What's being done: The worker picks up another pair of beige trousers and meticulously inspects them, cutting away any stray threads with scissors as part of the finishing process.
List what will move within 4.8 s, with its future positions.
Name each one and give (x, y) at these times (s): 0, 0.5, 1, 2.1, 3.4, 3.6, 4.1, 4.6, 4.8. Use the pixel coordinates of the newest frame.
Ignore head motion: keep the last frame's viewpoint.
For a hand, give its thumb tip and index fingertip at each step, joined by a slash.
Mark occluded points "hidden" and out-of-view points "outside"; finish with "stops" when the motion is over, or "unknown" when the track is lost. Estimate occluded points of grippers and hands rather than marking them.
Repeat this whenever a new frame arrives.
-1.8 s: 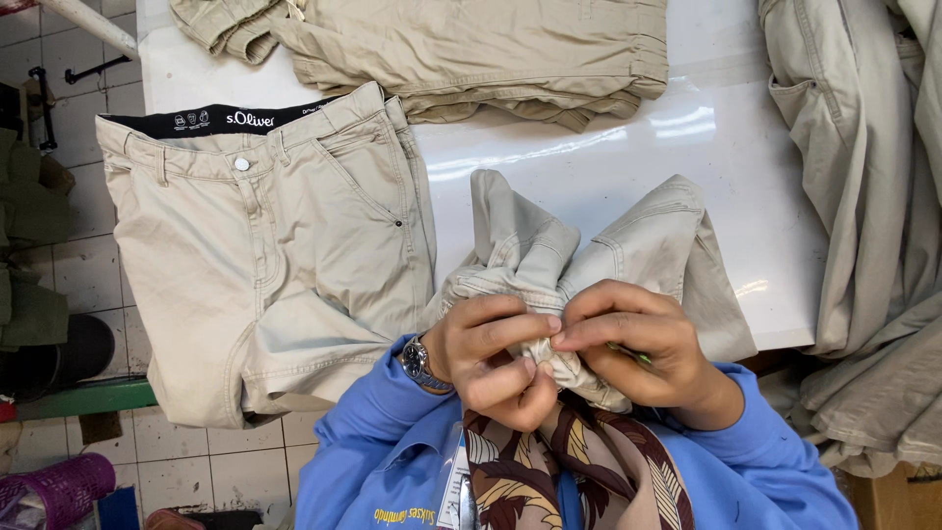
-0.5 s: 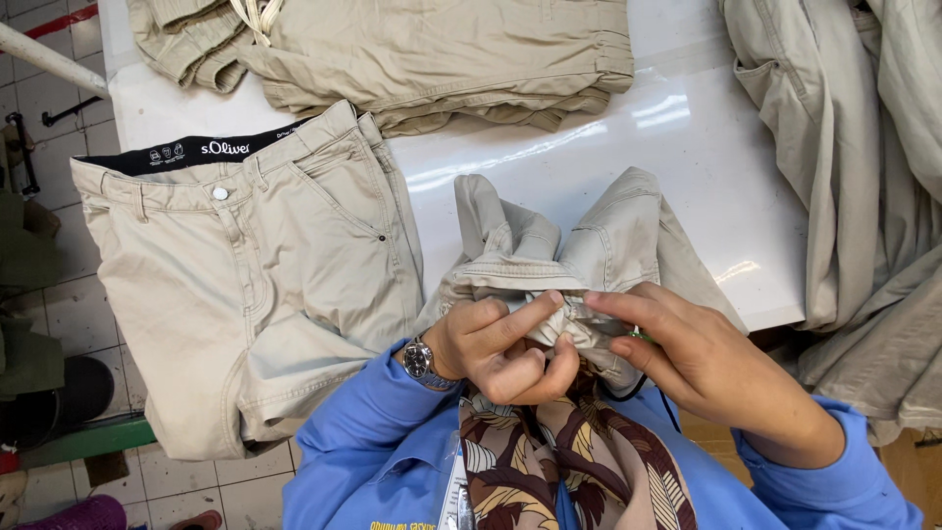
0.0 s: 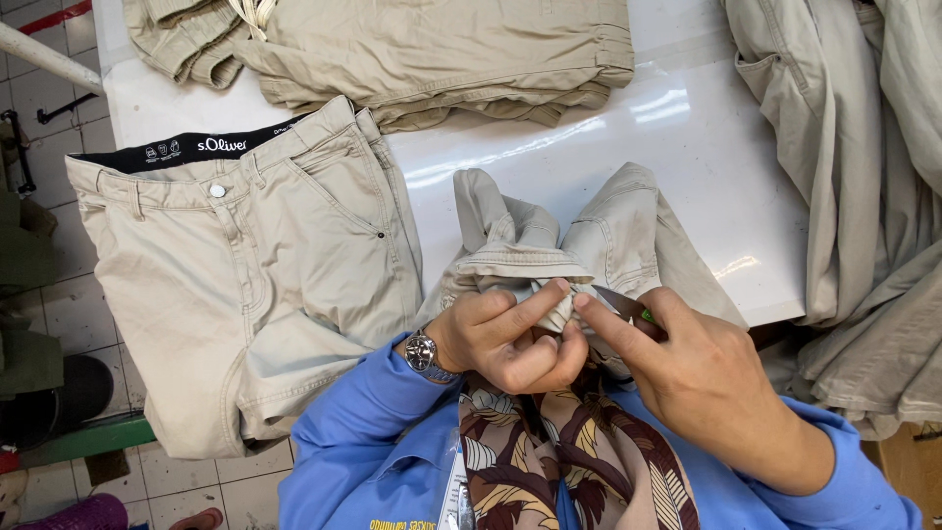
beige trousers with black inner waistband: (556, 268) (559, 273) (558, 274) (524, 253) (511, 259) (519, 261) (516, 252) (505, 249) (506, 264)
green-handled thread snips: (636, 311) (626, 341) (614, 334) (574, 231) (640, 262) (654, 251) (647, 260) (611, 277) (656, 348)
left hand: (564, 341)/(576, 335) (557, 363)/(569, 363) (554, 360)/(561, 367) (479, 258)/(463, 242) (570, 360)/(547, 320) (579, 363)/(550, 349) (575, 337)/(559, 308) (575, 365)/(565, 359) (555, 358)/(551, 368)
right hand: (626, 346)/(589, 305) (624, 359)/(605, 308) (628, 352)/(602, 317) (560, 245)/(561, 230) (603, 262)/(611, 246) (619, 258)/(631, 246) (595, 266)/(594, 253) (565, 297)/(568, 258) (591, 342)/(575, 327)

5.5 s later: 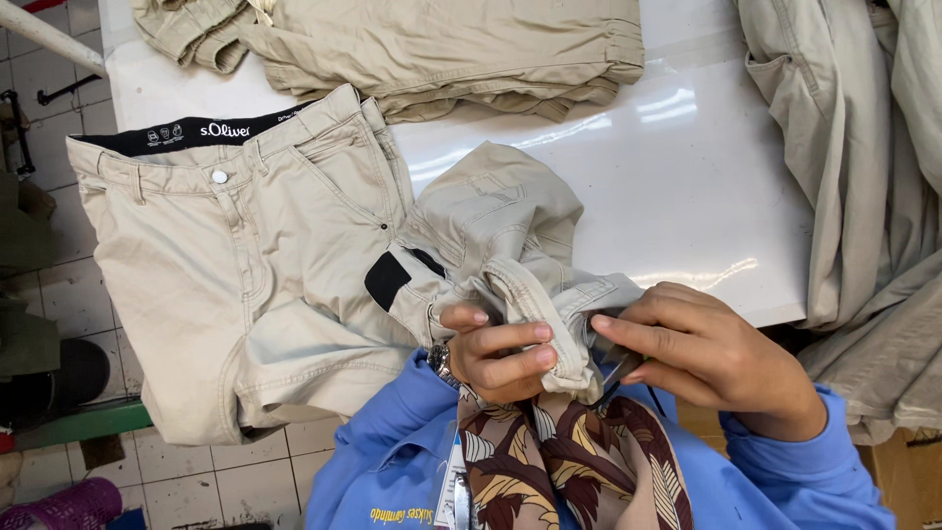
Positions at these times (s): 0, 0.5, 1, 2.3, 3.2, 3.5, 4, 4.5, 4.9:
beige trousers with black inner waistband: (511, 265) (509, 265) (517, 266) (512, 266) (535, 273) (547, 242) (533, 240) (535, 280) (535, 280)
green-handled thread snips: (626, 364) (606, 376) (627, 441) (603, 367) (754, 268) (652, 190) (702, 201) (717, 218) (686, 320)
left hand: (542, 370)/(548, 367) (540, 376)/(545, 372) (534, 368)/(546, 367) (534, 363)/(547, 372) (541, 312)/(536, 290) (495, 271)/(496, 255) (444, 289)/(512, 257) (441, 313)/(542, 287) (431, 318)/(547, 293)
right hand: (624, 380)/(599, 323) (621, 371)/(583, 356) (584, 393)/(582, 381) (609, 374)/(584, 349) (668, 282)/(676, 268) (613, 200)/(625, 188) (637, 207)/(669, 161) (682, 212)/(691, 199) (627, 342)/(640, 290)

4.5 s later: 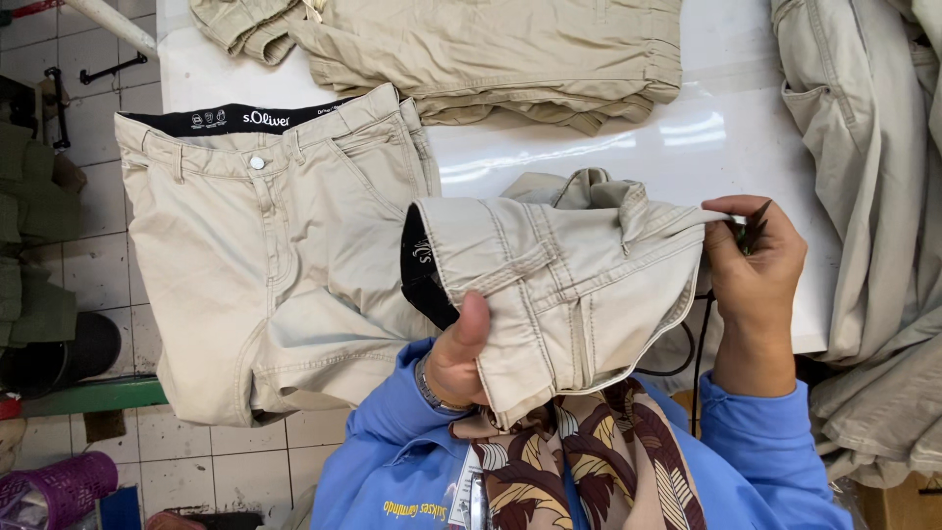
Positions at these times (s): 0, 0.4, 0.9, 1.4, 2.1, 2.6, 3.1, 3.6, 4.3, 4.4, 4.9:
beige trousers with black inner waistband: (559, 280) (563, 277) (594, 256) (588, 251) (576, 226) (574, 263) (631, 222) (607, 236) (573, 219) (574, 217) (552, 236)
green-handled thread snips: (748, 233) (714, 328) (786, 233) (802, 218) (702, 267) (670, 213) (795, 246) (761, 239) (679, 329) (669, 322) (692, 316)
left hand: (466, 303)/(567, 287) (457, 306)/(572, 292) (494, 321)/(521, 277) (497, 269)/(555, 260) (608, 301)/(625, 270) (513, 366)/(508, 368) (531, 254)/(555, 251) (475, 331)/(555, 292) (582, 316)/(587, 307) (576, 309)/(581, 302) (563, 321)/(565, 321)
right hand: (712, 224)/(722, 212) (651, 346)/(668, 295) (739, 219)/(740, 223) (764, 178)/(784, 162) (632, 285)/(649, 187) (636, 234)/(634, 221) (765, 215)/(772, 178) (746, 224)/(719, 191) (606, 316)/(648, 278) (615, 293)/(635, 274) (657, 327)/(651, 327)

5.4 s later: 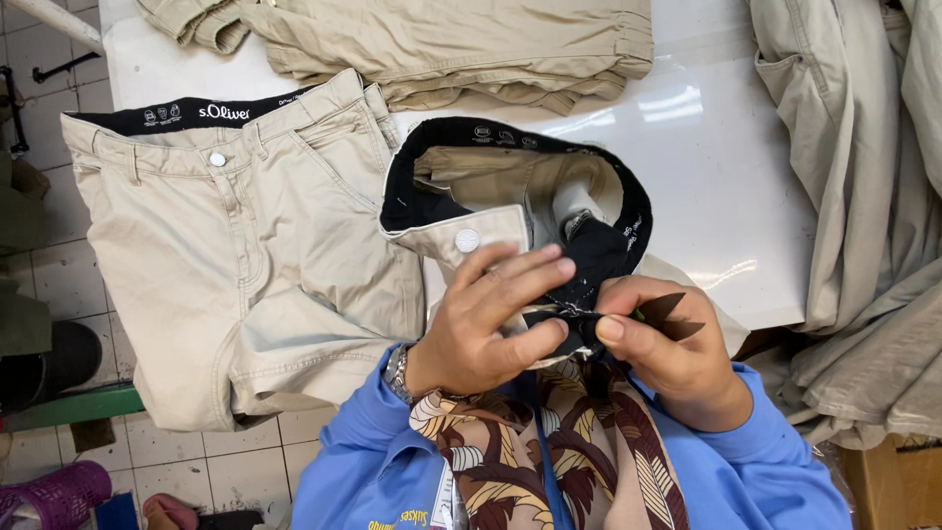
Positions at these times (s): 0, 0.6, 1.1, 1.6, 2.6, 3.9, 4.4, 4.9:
beige trousers with black inner waistband: (527, 228) (531, 237) (535, 241) (534, 242) (543, 247) (536, 243) (547, 264) (556, 264)
green-handled thread snips: (651, 317) (631, 301) (634, 345) (627, 345) (648, 353) (661, 338) (638, 381) (619, 374)
left hand: (571, 339)/(566, 338) (554, 351)/(567, 339) (540, 360)/(557, 332) (540, 366)/(559, 335) (572, 412)/(565, 419) (568, 366)/(556, 364) (497, 284)/(523, 283) (529, 326)/(519, 312)
right hand: (596, 330)/(600, 341) (572, 314)/(579, 325) (640, 341)/(628, 309) (638, 339)/(608, 314) (657, 365)/(633, 304) (613, 317)/(606, 306) (604, 368)/(592, 361) (566, 360)/(579, 322)

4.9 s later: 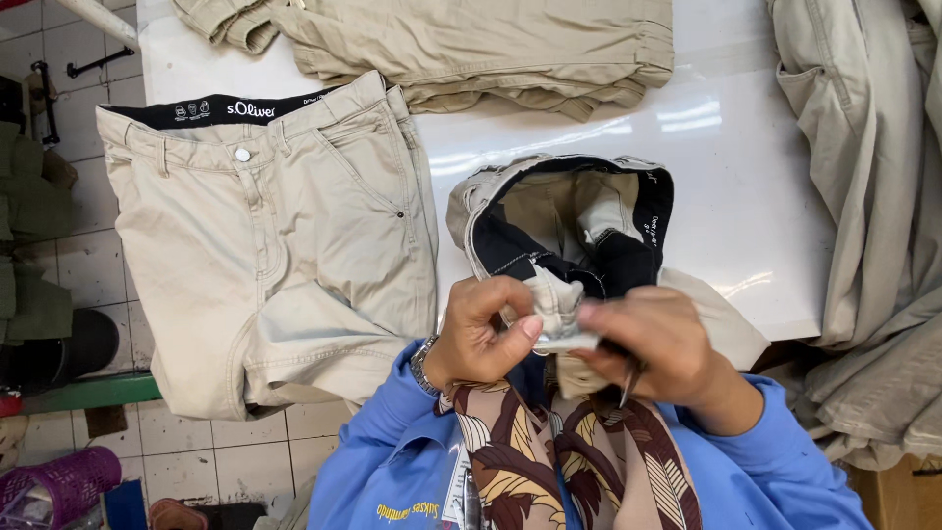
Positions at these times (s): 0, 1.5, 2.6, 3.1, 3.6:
green-handled thread snips: (630, 375) (630, 303) (577, 340) (575, 333) (610, 312)
left hand: (540, 325)/(531, 311) (546, 349)/(550, 318) (544, 369)/(552, 347) (531, 365)/(542, 345) (518, 342)/(529, 323)
right hand: (577, 360)/(591, 322) (594, 301)/(589, 336) (594, 335)/(564, 304) (583, 350)/(548, 311) (586, 333)/(573, 295)

